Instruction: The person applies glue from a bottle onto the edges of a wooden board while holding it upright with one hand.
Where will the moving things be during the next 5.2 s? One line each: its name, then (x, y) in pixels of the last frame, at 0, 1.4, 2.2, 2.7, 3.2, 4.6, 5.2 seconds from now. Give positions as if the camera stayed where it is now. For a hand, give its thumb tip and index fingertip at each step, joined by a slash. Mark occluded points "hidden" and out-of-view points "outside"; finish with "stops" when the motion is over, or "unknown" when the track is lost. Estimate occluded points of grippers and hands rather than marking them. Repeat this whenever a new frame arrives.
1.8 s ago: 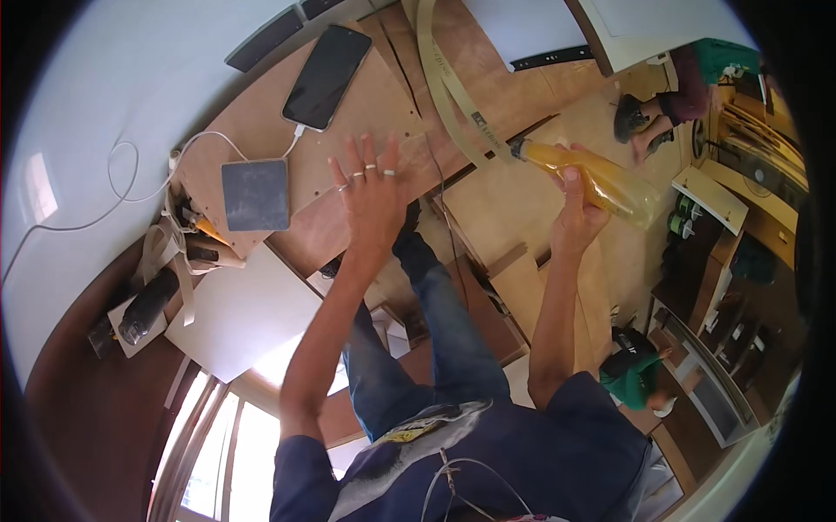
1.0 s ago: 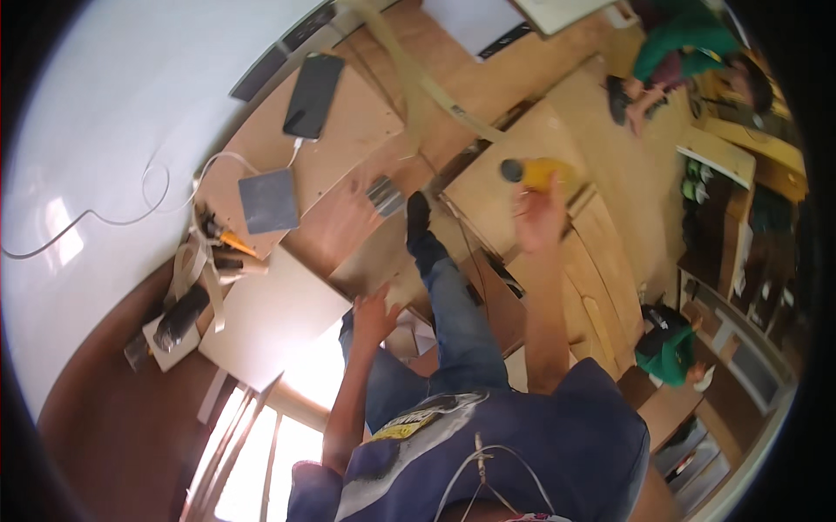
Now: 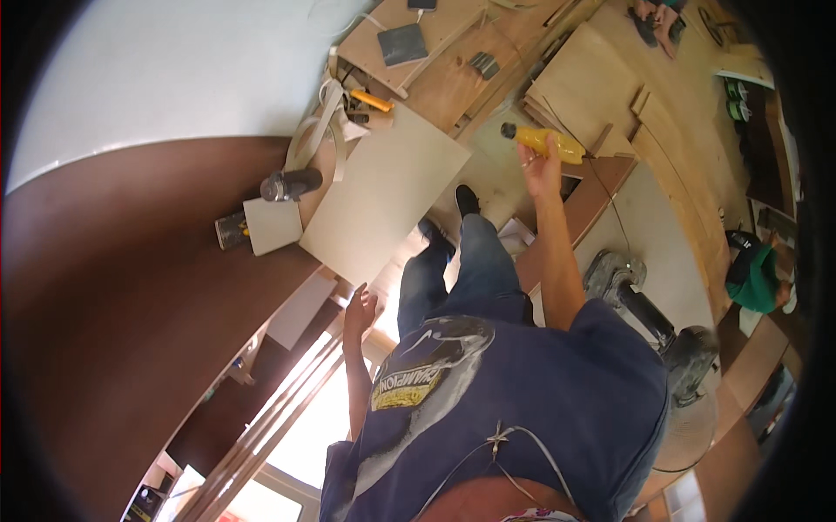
plastic bottle of yellow glue: (546, 142) (520, 207) (501, 184) (492, 184) (500, 176) (492, 183) (491, 180)
left hand: (375, 297)/(364, 284) (452, 165)/(458, 154) (465, 144)/(461, 142) (467, 144)/(462, 139) (465, 142)/(458, 141) (470, 136)/(465, 123) (469, 139)/(464, 127)
right hand: (552, 134)/(542, 131) (523, 205)/(520, 200) (505, 184)/(502, 178) (489, 180)/(492, 173) (496, 172)/(499, 164) (489, 180)/(490, 175) (489, 177)/(491, 172)

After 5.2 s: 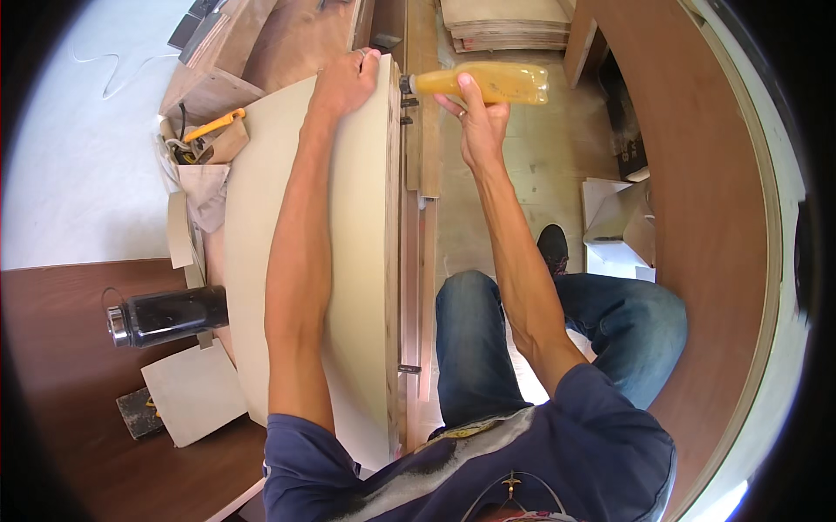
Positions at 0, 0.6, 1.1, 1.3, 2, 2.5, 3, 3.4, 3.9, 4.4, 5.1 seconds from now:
plastic bottle of yellow glue: (478, 82) (499, 76) (478, 74) (479, 89) (478, 96) (479, 77) (477, 71) (490, 80) (478, 84) (482, 103) (497, 66)
right hand: (466, 76)/(466, 71) (497, 68)/(491, 65) (476, 66)/(469, 63) (470, 83)/(465, 76) (465, 90)/(458, 81) (466, 69)/(461, 64) (464, 65)/(461, 59) (492, 75)/(485, 68) (474, 78)/(467, 75) (469, 91)/(464, 87) (488, 57)/(482, 51)

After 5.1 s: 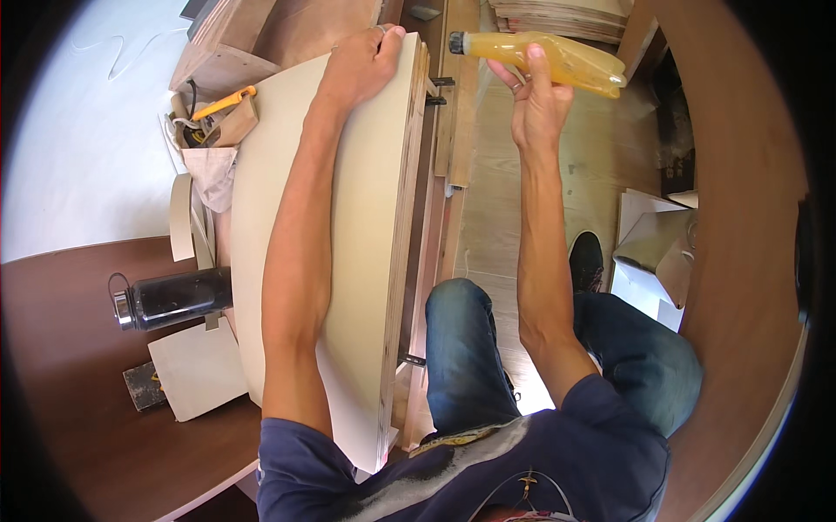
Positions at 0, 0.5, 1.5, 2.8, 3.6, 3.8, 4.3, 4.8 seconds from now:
plastic bottle of yellow glue: (541, 57) (517, 72) (518, 58) (573, 52) (522, 61) (517, 70) (517, 98) (517, 107)
right hand: (531, 46)/(524, 38) (505, 62)/(501, 55) (500, 49)/(494, 42) (536, 48)/(539, 39) (524, 50)/(511, 40) (513, 66)/(503, 52) (505, 91)/(500, 73) (503, 98)/(497, 80)

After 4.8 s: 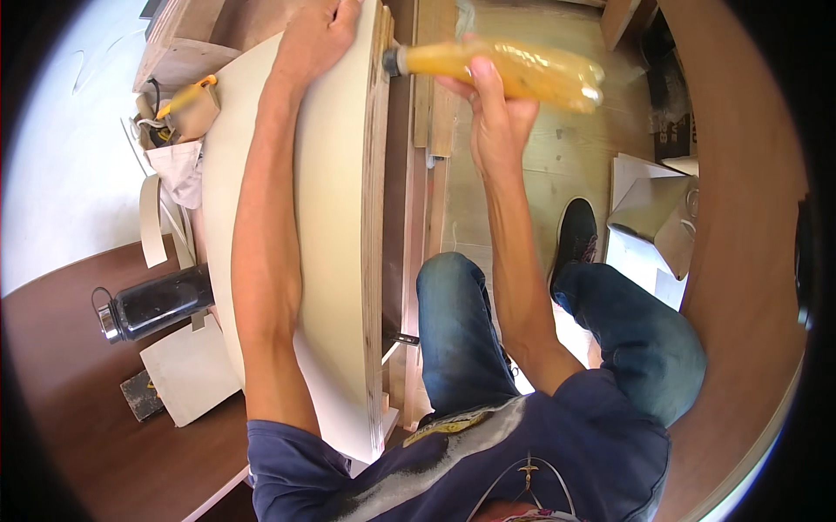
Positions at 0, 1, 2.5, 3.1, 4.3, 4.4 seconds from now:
plastic bottle of yellow glue: (498, 69) (498, 54) (509, 72) (503, 68) (481, 95) (479, 96)
left hand: outside/(351, 15) outside/(353, 13) outside/(355, 10) outside/(354, 12) (206, 156)/(206, 174) (206, 156)/(206, 173)
right hand: (482, 60)/(474, 41) (509, 45)/(493, 36) (506, 66)/(495, 50) (513, 60)/(497, 50) (487, 85)/(474, 77) (486, 86)/(473, 78)

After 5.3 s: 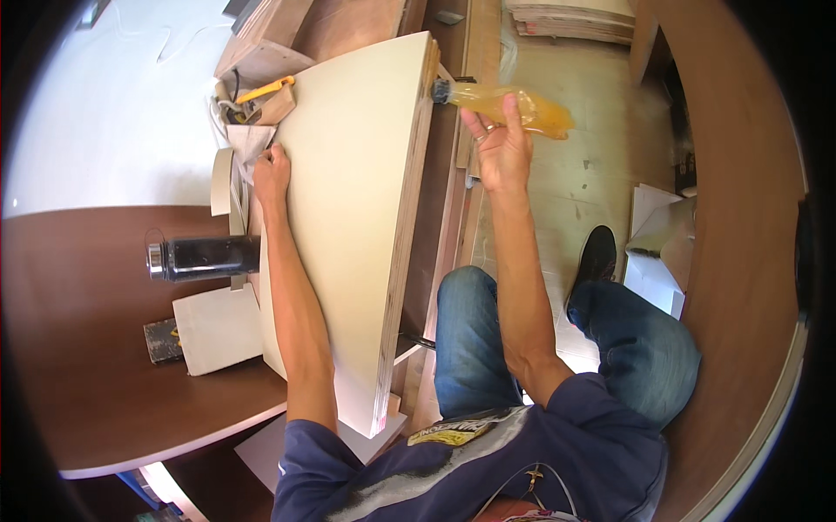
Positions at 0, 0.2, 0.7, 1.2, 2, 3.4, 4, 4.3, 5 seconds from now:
plastic bottle of yellow glue: (507, 106) (529, 79) (514, 35) (510, 42) (526, 33) (514, 73) (510, 97) (516, 108) (527, 74)
right hand: (514, 97)/(505, 92) (526, 72)/(520, 62) (508, 24)/(503, 21) (505, 31)/(502, 27) (518, 22)/(513, 17) (500, 70)/(503, 55) (498, 86)/(495, 73) (506, 94)/(504, 82) (528, 64)/(520, 58)

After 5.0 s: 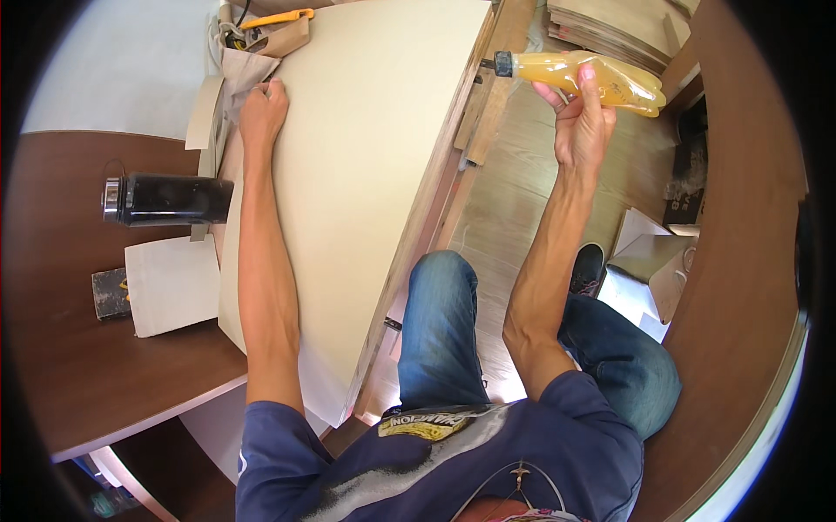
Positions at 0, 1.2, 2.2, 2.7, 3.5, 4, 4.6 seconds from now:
plastic bottle of yellow glue: (583, 78) (600, 98) (608, 75) (584, 74) (561, 110) (567, 99) (572, 95)
right hand: (589, 70)/(580, 61) (613, 94)/(606, 79) (632, 76)/(627, 60) (599, 72)/(597, 58) (551, 101)/(562, 82) (557, 93)/(564, 78) (584, 89)/(578, 77)

